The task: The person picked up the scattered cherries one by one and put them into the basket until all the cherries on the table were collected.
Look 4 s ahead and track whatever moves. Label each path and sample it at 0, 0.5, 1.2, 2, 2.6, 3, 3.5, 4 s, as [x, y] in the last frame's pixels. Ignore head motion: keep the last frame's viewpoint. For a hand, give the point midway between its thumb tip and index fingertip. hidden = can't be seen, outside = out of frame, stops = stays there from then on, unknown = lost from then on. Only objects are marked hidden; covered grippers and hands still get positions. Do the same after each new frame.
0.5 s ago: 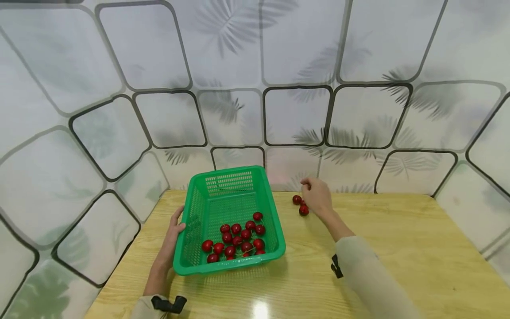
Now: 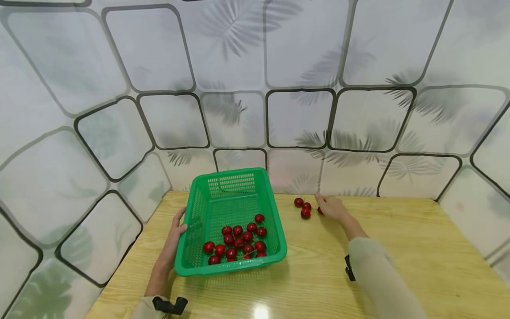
red cherry: [320, 211] [318, 210] [314, 209] [320, 204] [291, 197] [271, 206] [247, 232] hidden
right hand: [316, 196] [315, 206] [320, 200] [323, 196] [300, 188] [279, 197] [251, 224] [246, 245]

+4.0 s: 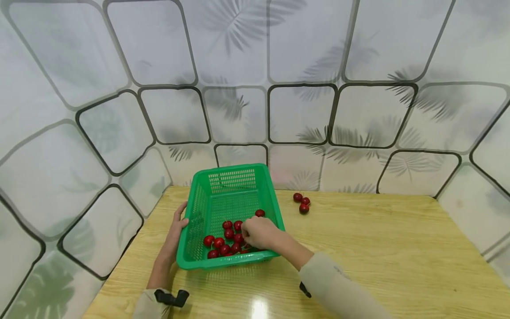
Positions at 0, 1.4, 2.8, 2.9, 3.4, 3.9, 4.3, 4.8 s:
right hand: [247, 240] [244, 247] [283, 189] [296, 188] [313, 201] [312, 204] [311, 206] [307, 205]

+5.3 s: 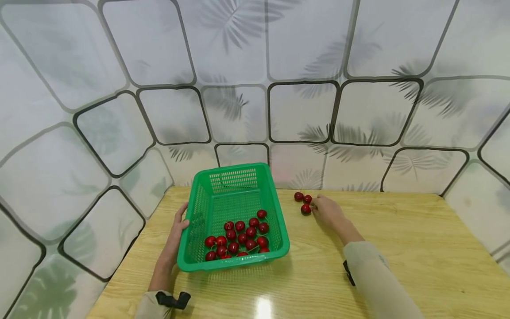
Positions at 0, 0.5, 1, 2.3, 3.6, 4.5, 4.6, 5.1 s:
red cherry: [306, 209] [304, 205] [289, 197] [248, 215] stops
right hand: [312, 209] [313, 205] [299, 198] [256, 215] [252, 220] [293, 190] [294, 194] [296, 201]

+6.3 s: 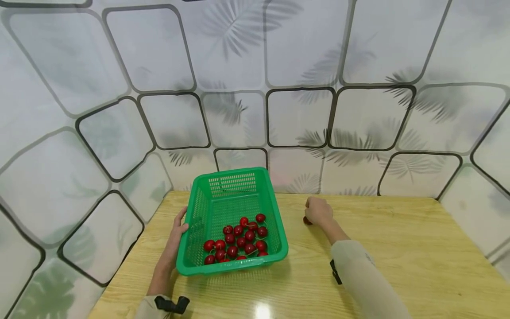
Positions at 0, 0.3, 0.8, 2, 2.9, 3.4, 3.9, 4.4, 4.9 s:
red cherry: hidden hidden [319, 228] [325, 233] [317, 218] [274, 209] [239, 231] hidden hidden
right hand: [308, 209] [307, 214] [309, 216] [328, 226] [319, 212] [275, 207] [244, 232] [250, 231] [251, 234]

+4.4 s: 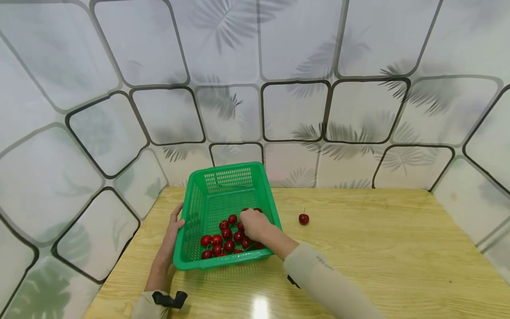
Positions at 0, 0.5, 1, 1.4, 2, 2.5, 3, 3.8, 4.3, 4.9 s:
red cherry: [304, 219] [304, 219] [304, 219] [304, 219] [304, 219] [304, 219] [304, 219] [303, 219] [301, 215] [274, 190]
right hand: [246, 226] [247, 229] [249, 229] [245, 219] [280, 188] [305, 204] [306, 209] [304, 211] [307, 208] [281, 184]

